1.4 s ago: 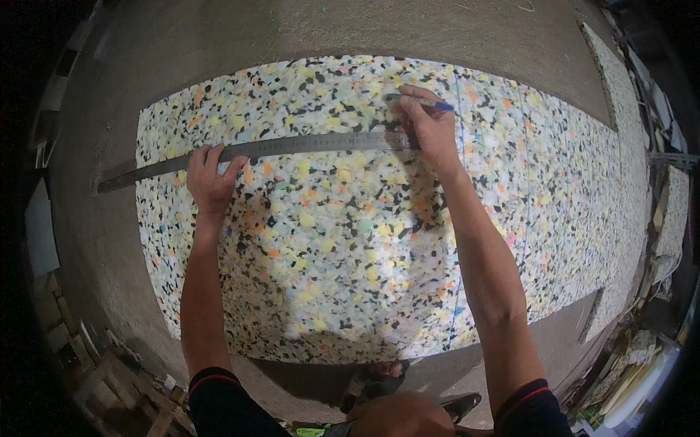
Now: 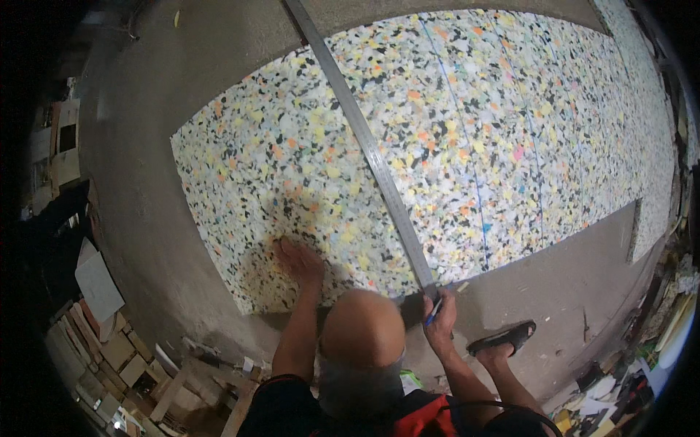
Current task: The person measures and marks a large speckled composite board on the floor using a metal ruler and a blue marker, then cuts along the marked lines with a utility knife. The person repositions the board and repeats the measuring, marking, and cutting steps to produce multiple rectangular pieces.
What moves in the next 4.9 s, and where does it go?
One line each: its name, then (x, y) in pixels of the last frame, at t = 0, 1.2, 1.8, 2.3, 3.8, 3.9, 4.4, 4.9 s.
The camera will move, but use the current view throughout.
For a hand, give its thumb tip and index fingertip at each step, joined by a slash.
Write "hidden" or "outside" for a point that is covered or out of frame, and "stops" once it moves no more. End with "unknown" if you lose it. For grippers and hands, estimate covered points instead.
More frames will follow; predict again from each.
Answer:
long metal ruler: (364, 137) (380, 176) (385, 186) (390, 189) (381, 170) (384, 170) (382, 159) (383, 161)
blue marker pen: (440, 305) (421, 311) (420, 312) (423, 309) (450, 279) (445, 196) (363, 39) (368, 55)
left hand: (298, 244)/(280, 238) (362, 134)/(345, 82) (366, 135)/(347, 81) (369, 139)/(347, 81) (371, 162)/(346, 92) (372, 158)/(346, 91) (380, 166)/(351, 97) (376, 164)/(351, 96)
right hand: (426, 299)/(439, 291) (408, 308)/(424, 297) (410, 308)/(424, 298) (414, 305)/(427, 295) (442, 275)/(447, 259) (434, 195)/(440, 187) (359, 43)/(361, 34) (366, 60)/(363, 49)

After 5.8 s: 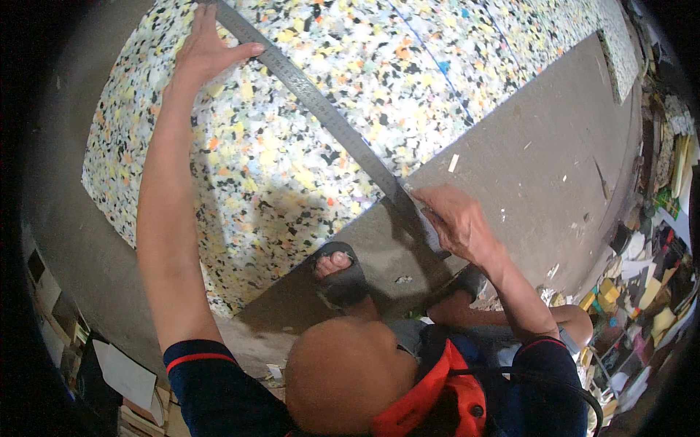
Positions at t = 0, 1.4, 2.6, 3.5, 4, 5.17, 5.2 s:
long metal ruler: (297, 83) (293, 71) (277, 50) (287, 81) (297, 88) (293, 96) (291, 97)
blue marker pen: (424, 221) (413, 163) outside (489, 156) (619, 56) (547, 62) (541, 60)
left hand: (251, 47)/(208, 5) (268, 52)/(237, 17) (263, 51)/(251, 31) (250, 52)/(241, 33) (269, 64)/(269, 43) (258, 66)/(261, 43) (256, 67)/(259, 44)
right hand: (428, 211)/(419, 195) (404, 167)/(403, 159) outside (485, 159)/(483, 146) (617, 58)/(636, 57) (549, 66)/(556, 46) (542, 67)/(548, 47)

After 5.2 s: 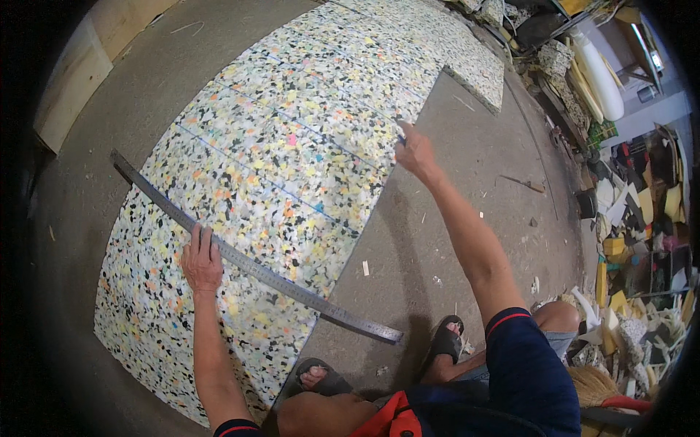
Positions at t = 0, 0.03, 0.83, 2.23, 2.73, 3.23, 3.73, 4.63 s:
long metal ruler: (241, 260) (239, 261) (242, 255) (264, 376) (265, 374) (262, 381) (252, 388) (257, 386)
blue marker pen: (401, 140) (396, 142) (360, 219) (289, 335) (290, 333) (294, 326) (289, 285) (269, 309)
left hand: (211, 244)/(207, 227) (210, 245)/(206, 228) (215, 241)/(209, 226) (236, 425)/(234, 435) (236, 422)/(235, 435) stops
right hand: (403, 142)/(403, 121) (399, 147)/(397, 126) (354, 223)/(348, 199) (293, 338)/(277, 322) (296, 331)/(279, 321) (299, 329)/(282, 320) (268, 285)/(271, 289) (269, 322)/(268, 319)

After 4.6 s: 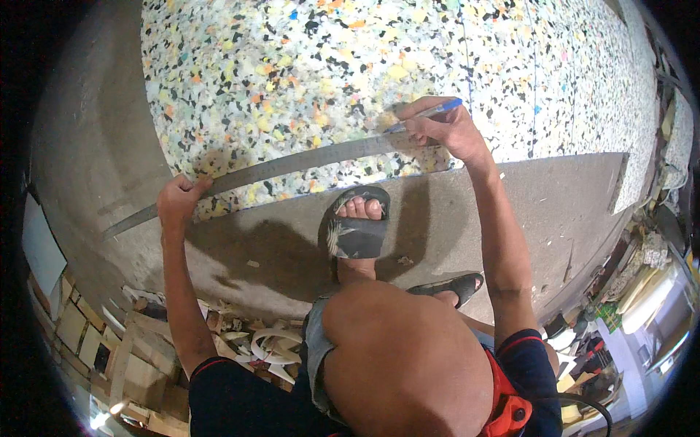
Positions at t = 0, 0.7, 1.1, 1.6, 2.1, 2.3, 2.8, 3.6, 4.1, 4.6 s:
long metal ruler: (287, 165) (289, 166) (288, 165) (286, 165) (285, 165) (277, 165) outside outside outside outside
blue marker pen: (424, 115) (420, 118) (417, 120) (418, 121) (428, 106) (453, 116) outside outside stops
left hand: (208, 181)/(188, 196) (204, 183)/(187, 197) (204, 184)/(188, 197) (206, 182)/(188, 196) (207, 180)/(188, 196) (203, 181)/(187, 194) (156, 31)/(145, 21) (168, 14)/(160, 11) (168, 11)/(158, 10) (167, 17)/(157, 12)
right hand: (409, 123)/(404, 119) (400, 129)/(395, 126) (398, 131)/(391, 127) (400, 128)/(394, 125) (412, 110)/(404, 105) (427, 104)/(425, 79) outside outside outside outside

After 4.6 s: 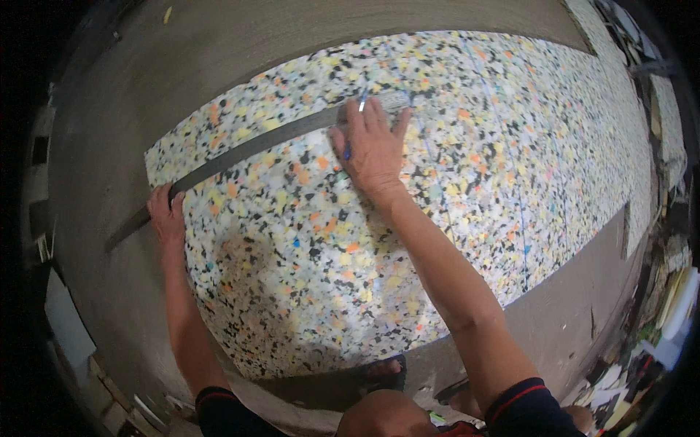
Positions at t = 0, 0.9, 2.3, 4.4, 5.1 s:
long metal ruler: (249, 149) (225, 161) (224, 171) (342, 220) (348, 240)
blue marker pen: (354, 127) (349, 76) (357, 71) (406, 372) (404, 369)
left hand: (179, 192)/(167, 182) (268, 153)/(257, 140) (275, 154)/(257, 146) (323, 208)/(305, 148) (320, 197)/(304, 135)
right hand: (336, 130)/(353, 102) (330, 90)/(327, 88) (333, 79)/(328, 78) (398, 380)/(406, 361) (397, 379)/(404, 355)

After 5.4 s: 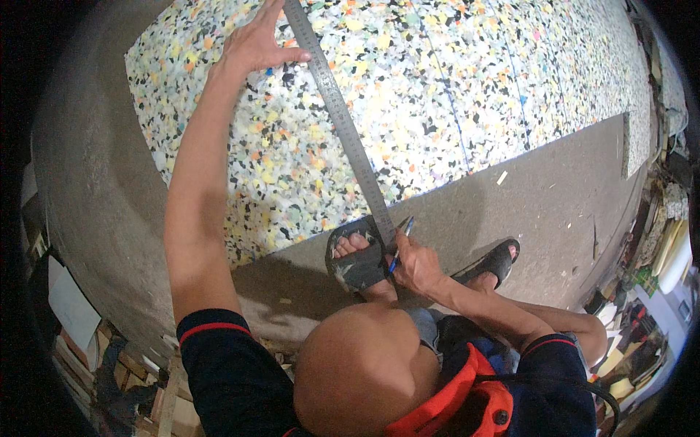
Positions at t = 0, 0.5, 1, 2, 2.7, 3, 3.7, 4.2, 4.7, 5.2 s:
long metal ruler: (326, 85) (320, 84) (310, 63) (318, 52) (323, 81) (324, 85) (322, 68) (313, 47) (308, 47) (324, 76)
blue marker pen: (400, 246) (400, 242) (417, 149) outside (391, 208) (406, 242) outside outside outside outside
left hand: (294, 57)/outside (295, 55)/outside (302, 70)/(273, 9) (311, 69)/(281, 11) (296, 58)/outside (297, 60)/(266, 1) (313, 72)/(287, 15) (314, 76)/(289, 17) (310, 74)/(286, 16) (309, 71)/(287, 12)
right hand: (391, 261)/(398, 231) (393, 257)/(400, 228) (407, 154)/(400, 123) outside (405, 223)/(392, 196) (411, 249)/(405, 231) outside outside outside (318, 5)/outside

